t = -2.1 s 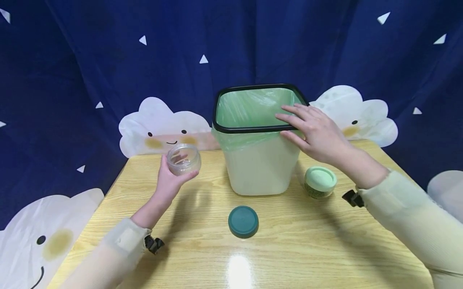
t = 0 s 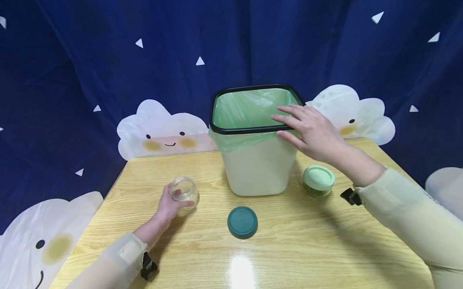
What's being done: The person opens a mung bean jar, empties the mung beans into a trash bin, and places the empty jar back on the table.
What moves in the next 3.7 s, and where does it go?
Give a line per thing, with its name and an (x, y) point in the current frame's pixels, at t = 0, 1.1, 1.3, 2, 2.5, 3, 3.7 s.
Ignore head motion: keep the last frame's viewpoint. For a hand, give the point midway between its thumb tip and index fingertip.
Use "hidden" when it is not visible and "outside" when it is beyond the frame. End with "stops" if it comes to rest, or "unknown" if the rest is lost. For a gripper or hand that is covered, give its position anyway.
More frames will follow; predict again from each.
left hand: (187, 192) (191, 170) (194, 167) (205, 156) (218, 145) (245, 149) (279, 159)
right hand: (277, 126) (278, 126) (278, 127) (284, 125) (293, 121) (310, 121) (338, 132)

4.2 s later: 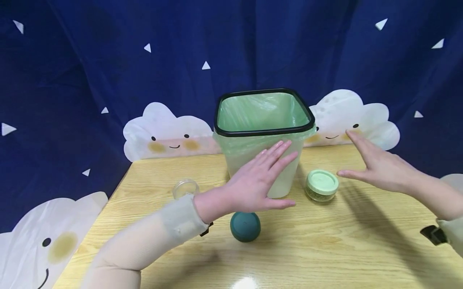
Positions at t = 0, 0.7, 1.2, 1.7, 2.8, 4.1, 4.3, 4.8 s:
glass jar of mung beans: (321, 189) (321, 189) (321, 189) (322, 188) (338, 183) (308, 181) (301, 182) (292, 183)
light green jar lid: (323, 181) (323, 181) (323, 181) (323, 181) (340, 175) (299, 176) (292, 177) (283, 178)
left hand: (298, 177) (311, 194) unknown
right hand: (345, 150) (336, 174) (327, 186) (324, 186) (338, 179) (304, 180) (297, 180) (290, 183)

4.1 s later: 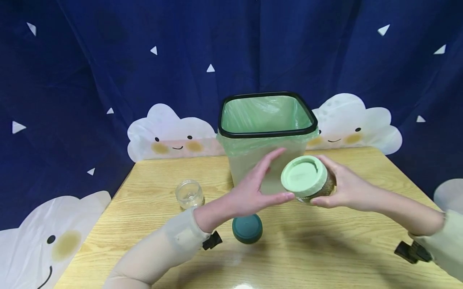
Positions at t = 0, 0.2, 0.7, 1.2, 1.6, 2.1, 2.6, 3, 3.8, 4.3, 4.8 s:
glass jar of mung beans: (312, 181) (305, 181) (296, 183) (293, 181) (291, 179) (289, 177) (293, 178) (291, 184) stops
light green jar lid: (304, 176) (296, 177) (288, 178) (284, 176) (283, 174) (280, 171) (284, 173) stops
left hand: (291, 171) (288, 169) (287, 174) (286, 175) (285, 177) (280, 171) (279, 173) (280, 178) (280, 175) (277, 171) (280, 176)
right hand: (307, 182) (300, 181) (292, 184) (289, 183) (289, 181) (285, 177) (289, 179) (290, 183) (287, 180) stops

